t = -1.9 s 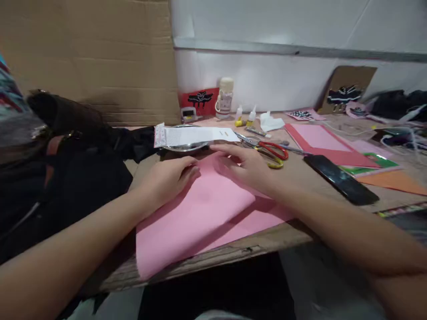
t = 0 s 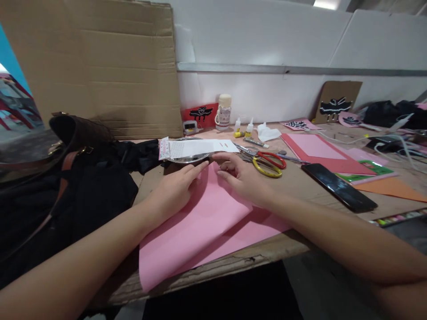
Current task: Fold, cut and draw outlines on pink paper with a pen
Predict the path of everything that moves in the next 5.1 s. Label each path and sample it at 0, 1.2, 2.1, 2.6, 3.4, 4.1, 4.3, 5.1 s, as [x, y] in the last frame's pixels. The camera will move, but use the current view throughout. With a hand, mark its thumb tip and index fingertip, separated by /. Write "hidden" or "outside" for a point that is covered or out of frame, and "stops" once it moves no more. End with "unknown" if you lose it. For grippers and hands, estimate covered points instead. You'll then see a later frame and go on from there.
folded pink paper sheet: [195, 224] [194, 226] [194, 227] [188, 245] [190, 244] [190, 243] [188, 245] [183, 245]
left hand: [190, 178]/[206, 162] [193, 179]/[204, 175] [197, 177]/[208, 173] [208, 177]/[211, 177] [205, 177]/[209, 174] [205, 178]/[210, 177] [206, 180]/[210, 177] [207, 172]/[210, 169]
right hand: [217, 170]/[210, 158] [216, 172]/[215, 175] [219, 167]/[221, 170] [212, 173]/[217, 176] [214, 174]/[213, 171] [210, 169]/[216, 174] [210, 172]/[214, 173] [209, 185]/[209, 188]

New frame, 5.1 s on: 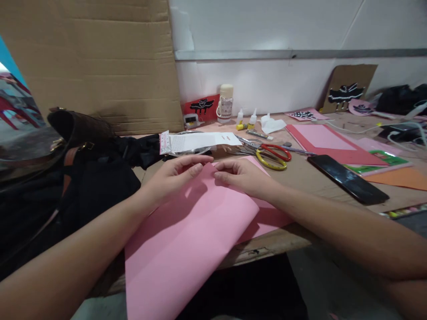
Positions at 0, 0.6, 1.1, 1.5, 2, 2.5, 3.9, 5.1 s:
folded pink paper sheet: [187, 238] [190, 259] [200, 262] [198, 255] [193, 208] [196, 212] [221, 197] [198, 206]
left hand: [209, 165]/[212, 163] [205, 176]/[215, 168] [206, 184]/[218, 176] [208, 176]/[215, 168] [196, 173]/[195, 173] [199, 173]/[196, 172] [206, 197]/[208, 200] [205, 175]/[202, 168]
right hand: [212, 178]/[212, 182] [210, 188]/[208, 190] [214, 193]/[210, 195] [214, 184]/[212, 187] [219, 159]/[218, 160] [217, 152]/[225, 167] [189, 114]/[190, 108] [206, 154]/[212, 158]

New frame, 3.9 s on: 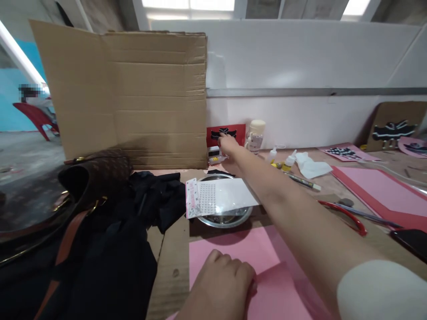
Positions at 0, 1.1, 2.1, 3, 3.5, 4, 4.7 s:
folded pink paper sheet: [270, 298] outside [271, 303] outside outside outside outside
left hand: [244, 290]/[248, 296] [250, 264]/[241, 244] [230, 231]/[226, 221] [245, 290]/[234, 216] [243, 292]/[235, 225] unknown
right hand: [213, 148]/[214, 142] [258, 238]/[261, 236] [291, 288]/[263, 238] [291, 310]/[264, 250] [289, 274]/[280, 263] outside/[320, 278] outside/[278, 253]

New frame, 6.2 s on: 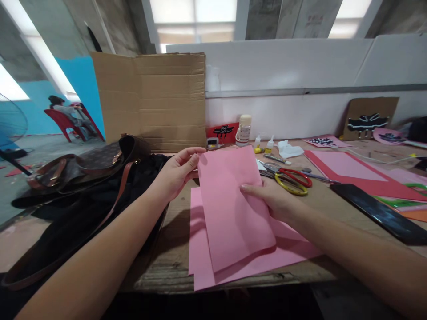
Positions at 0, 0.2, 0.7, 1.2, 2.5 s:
folded pink paper sheet: [235, 206] [235, 200] [235, 183] [236, 180] [235, 179]
left hand: [200, 153]/[203, 152] [202, 153]/[207, 155] [213, 165]/[210, 174] [198, 157]/[208, 140] unknown
right hand: [235, 188]/[232, 182] [237, 182]/[235, 180] [239, 179]/[241, 176] [242, 180]/[240, 177] [238, 181]/[233, 172]

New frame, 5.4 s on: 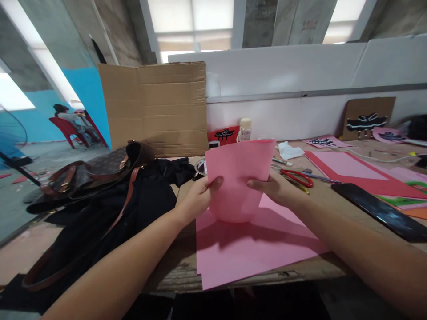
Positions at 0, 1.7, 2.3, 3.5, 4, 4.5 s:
folded pink paper sheet: [238, 180] [227, 231] [226, 232] [226, 234] [202, 205] [205, 219]
left hand: [228, 182]/[227, 178] [228, 212]/[228, 204] [225, 213]/[223, 207] [225, 212]/[224, 205] [208, 186]/[206, 190] [210, 194]/[207, 195]
right hand: [243, 181]/[233, 168] [232, 319]/[231, 236] outside/[221, 254] outside/[222, 281] [284, 227]/[281, 193] [284, 205]/[278, 191]

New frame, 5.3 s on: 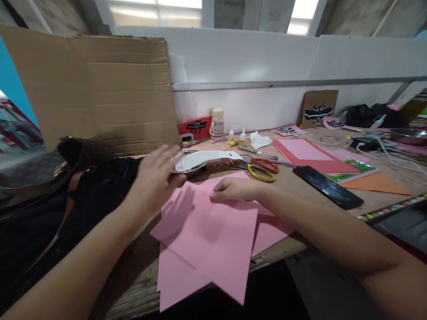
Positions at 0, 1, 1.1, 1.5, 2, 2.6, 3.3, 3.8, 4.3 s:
folded pink paper sheet: [210, 233] [197, 223] [198, 224] [196, 226] [200, 228] [211, 234] [187, 153] [164, 134] [154, 133]
shallow metal bowl: [188, 168] [188, 168] [188, 168] [195, 165] [189, 152] [204, 142] hidden hidden hidden
white rhinestone sticker sheet: [206, 157] [206, 157] [206, 157] [214, 156] [219, 138] [231, 144] [226, 144] stops
red-handled scissors: [262, 165] [262, 165] [262, 165] [262, 165] [262, 165] [262, 165] [262, 165] [253, 161] [254, 164]
left hand: [185, 175]/[188, 159] [178, 183]/[172, 183] [178, 180]/[174, 179] [199, 170]/[197, 158] [206, 156]/[203, 149] [224, 150]/[220, 145] [184, 159]/[183, 159] [162, 146]/[162, 149] [151, 139]/[153, 138]
right hand: [208, 198]/[216, 205] [222, 198]/[229, 201] [221, 199]/[228, 202] [218, 199]/[226, 202] [217, 200]/[222, 204] [217, 200]/[222, 202] [212, 172]/[219, 179] [248, 168]/[245, 163] [251, 168]/[251, 162]

